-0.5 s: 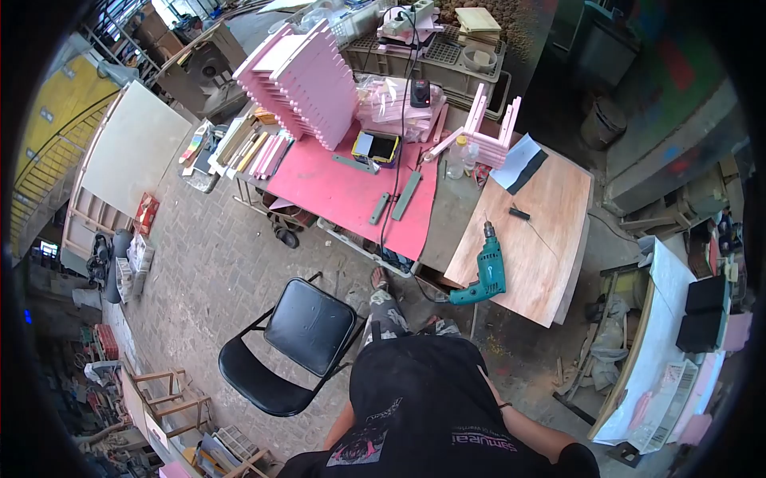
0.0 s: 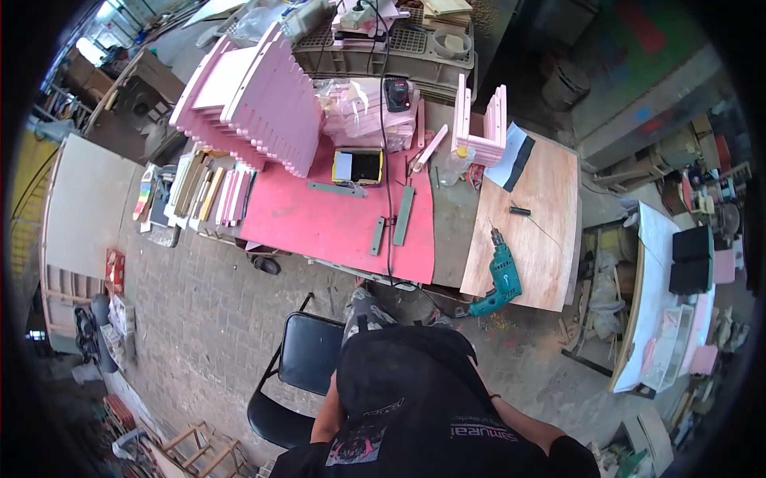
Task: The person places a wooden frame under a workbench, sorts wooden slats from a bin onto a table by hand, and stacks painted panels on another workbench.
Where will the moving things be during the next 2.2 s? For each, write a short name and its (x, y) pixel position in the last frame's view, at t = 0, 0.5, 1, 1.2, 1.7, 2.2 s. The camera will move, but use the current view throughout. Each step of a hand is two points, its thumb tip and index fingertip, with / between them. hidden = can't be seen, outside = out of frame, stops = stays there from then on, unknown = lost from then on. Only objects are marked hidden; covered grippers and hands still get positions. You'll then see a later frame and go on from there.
left hand: (352, 372)/(354, 370) (311, 314)/(317, 314) (324, 324)/(326, 323) (325, 343)/(325, 342) (298, 367)/(298, 365) (232, 331)/(231, 326)

